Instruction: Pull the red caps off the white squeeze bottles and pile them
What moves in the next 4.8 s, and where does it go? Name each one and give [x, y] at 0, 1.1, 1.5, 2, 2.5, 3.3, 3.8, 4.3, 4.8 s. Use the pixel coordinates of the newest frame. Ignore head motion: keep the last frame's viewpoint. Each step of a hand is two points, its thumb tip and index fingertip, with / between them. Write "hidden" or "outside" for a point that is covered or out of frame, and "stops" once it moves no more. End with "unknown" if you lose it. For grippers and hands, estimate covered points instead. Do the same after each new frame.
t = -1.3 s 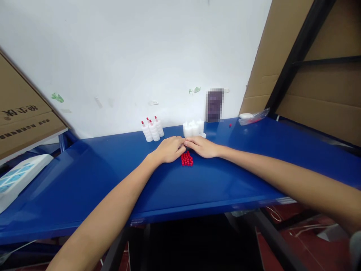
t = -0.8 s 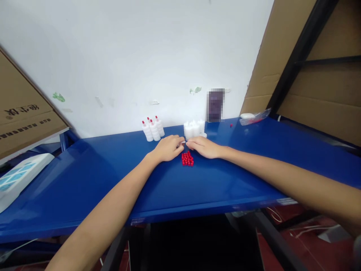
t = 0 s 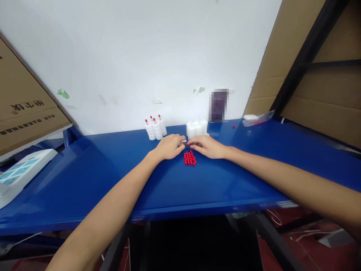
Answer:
left hand: [183, 145]/[183, 147] [183, 145]/[183, 147] [183, 145]/[183, 147] [183, 145]/[182, 147] [184, 145]/[182, 147] [183, 145]/[182, 147] [188, 140]/[188, 143] [190, 139]/[192, 137] [189, 139]/[186, 146]

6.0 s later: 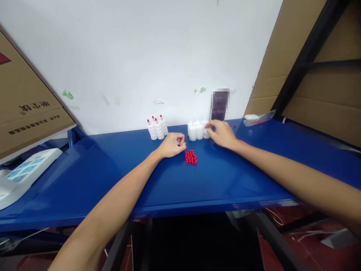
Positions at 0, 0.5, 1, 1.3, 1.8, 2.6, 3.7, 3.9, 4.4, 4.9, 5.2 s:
white nozzle top: [179, 141] [183, 141] [187, 140] [189, 140] [187, 137] [193, 136] [180, 135] [178, 133] [179, 135] stops
small red cap: [181, 139] [183, 137] [181, 136] [185, 136] [196, 138] [197, 139] [194, 143] [196, 146] [196, 149] stops
left hand: [184, 145]/[178, 146] [183, 141]/[185, 145] [182, 139]/[184, 138] [190, 139]/[191, 136] [192, 134]/[195, 136] [195, 136]/[189, 147] [178, 132]/[178, 141] [174, 131]/[177, 136] [176, 133]/[178, 138] stops
right hand: [210, 130]/[205, 129] [206, 132]/[199, 130] [197, 142]/[192, 144] [191, 145]/[206, 151] [193, 143]/[194, 146] [194, 143]/[200, 146] [195, 147]/[193, 146] [197, 147]/[195, 148] [200, 150]/[194, 149] [198, 149]/[193, 150] [195, 149]/[192, 150]

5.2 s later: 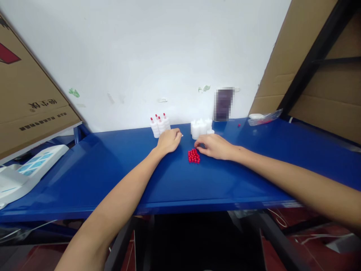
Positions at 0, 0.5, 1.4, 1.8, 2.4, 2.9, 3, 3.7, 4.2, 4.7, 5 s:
white nozzle top: [182, 135] [183, 137] [184, 138] [185, 139] [186, 140] [186, 140] [186, 140] [200, 132] [211, 125] [216, 122] [214, 126]
left hand: [179, 133]/[180, 139] [181, 135]/[180, 143] [183, 136]/[181, 144] [184, 137]/[184, 143] [185, 138]/[185, 144] [185, 138]/[185, 144] [185, 138]/[185, 144] [199, 137]/[196, 143] [191, 131]/[191, 135] [189, 133]/[188, 139] [190, 135]/[185, 142]
right hand: [198, 147]/[195, 149] [198, 147]/[190, 147] [199, 148]/[190, 147] [199, 148]/[189, 146] [199, 148]/[188, 149] [199, 149]/[189, 150] [199, 148]/[189, 150] [197, 144]/[198, 146] [211, 125]/[219, 131] [221, 121]/[226, 126] [218, 125]/[221, 129]

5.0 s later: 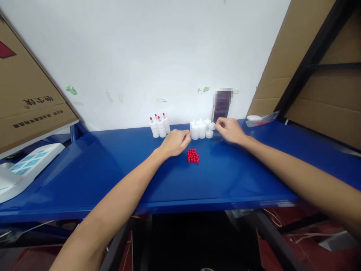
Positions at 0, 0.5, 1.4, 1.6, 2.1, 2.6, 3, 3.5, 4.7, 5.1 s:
small red cap: hidden hidden hidden [198, 136] hidden hidden hidden [195, 143] [193, 148] [194, 150]
left hand: [189, 135]/[184, 142] [189, 137]/[186, 144] [196, 136]/[193, 141] [197, 136]/[194, 142] [197, 138]/[193, 148] [196, 139]/[188, 150] [190, 136]/[184, 146] [189, 136]/[184, 146] [191, 138]/[186, 148] [191, 138]/[187, 148]
right hand: [217, 126]/[220, 130] [213, 126]/[215, 129] [204, 131]/[206, 139] [198, 140]/[197, 141] [197, 145]/[201, 149] [194, 144]/[203, 152] [199, 137]/[204, 144] [198, 146]/[194, 146] [197, 147]/[190, 149] [198, 148]/[186, 150]

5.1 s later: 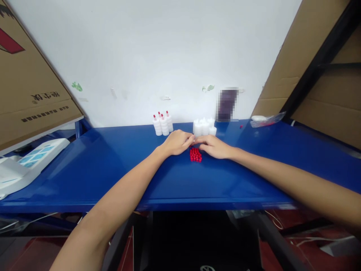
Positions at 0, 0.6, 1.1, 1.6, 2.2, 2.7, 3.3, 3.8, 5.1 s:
white nozzle top: [193, 141] [194, 139] [194, 139] [195, 138] [199, 138] [212, 127] [215, 123] [213, 125] hidden
small red cap: [196, 149] hidden hidden [200, 149] [222, 171] stops
left hand: [194, 137]/[190, 146] [194, 136]/[188, 146] [194, 137]/[188, 146] [195, 136]/[191, 144] [199, 138]/[199, 140] [199, 136]/[200, 132] [193, 134]/[193, 138] [192, 134]/[192, 136] [202, 134]/[200, 137]
right hand: [201, 147]/[189, 149] [200, 150]/[190, 150] [201, 151]/[190, 151] [202, 144]/[198, 146] [203, 144]/[202, 144] [214, 128]/[218, 132] [220, 122]/[222, 126] [217, 120]/[219, 124] [199, 140]/[199, 137]

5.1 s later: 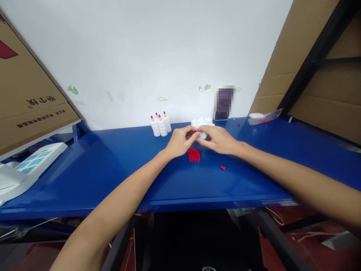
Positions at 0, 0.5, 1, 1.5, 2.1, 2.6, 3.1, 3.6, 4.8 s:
small red cap: [223, 168] [223, 168] [223, 168] [223, 168] [223, 168] [223, 168] [223, 168] [223, 168] [203, 146]
white nozzle top: [202, 135] [204, 135] [217, 121] [212, 120] [212, 119] [211, 121] stops
small red cap: [195, 132] hidden hidden hidden hidden [189, 141] [189, 143] [188, 144] [188, 147]
left hand: [199, 134]/[198, 136] [200, 137]/[197, 143] [190, 137]/[181, 147] [189, 139]/[181, 148] [188, 142]/[181, 149] [190, 141]/[187, 145] [189, 142]/[189, 144] [189, 144]/[189, 147] [151, 121]/[152, 120]
right hand: [197, 139]/[197, 136] [203, 137]/[201, 139] [213, 123]/[214, 118] [213, 118]/[210, 119] [216, 116]/[210, 114] [213, 118]/[210, 120] [212, 119]/[210, 119] [207, 160]/[214, 156] [205, 150]/[203, 148]

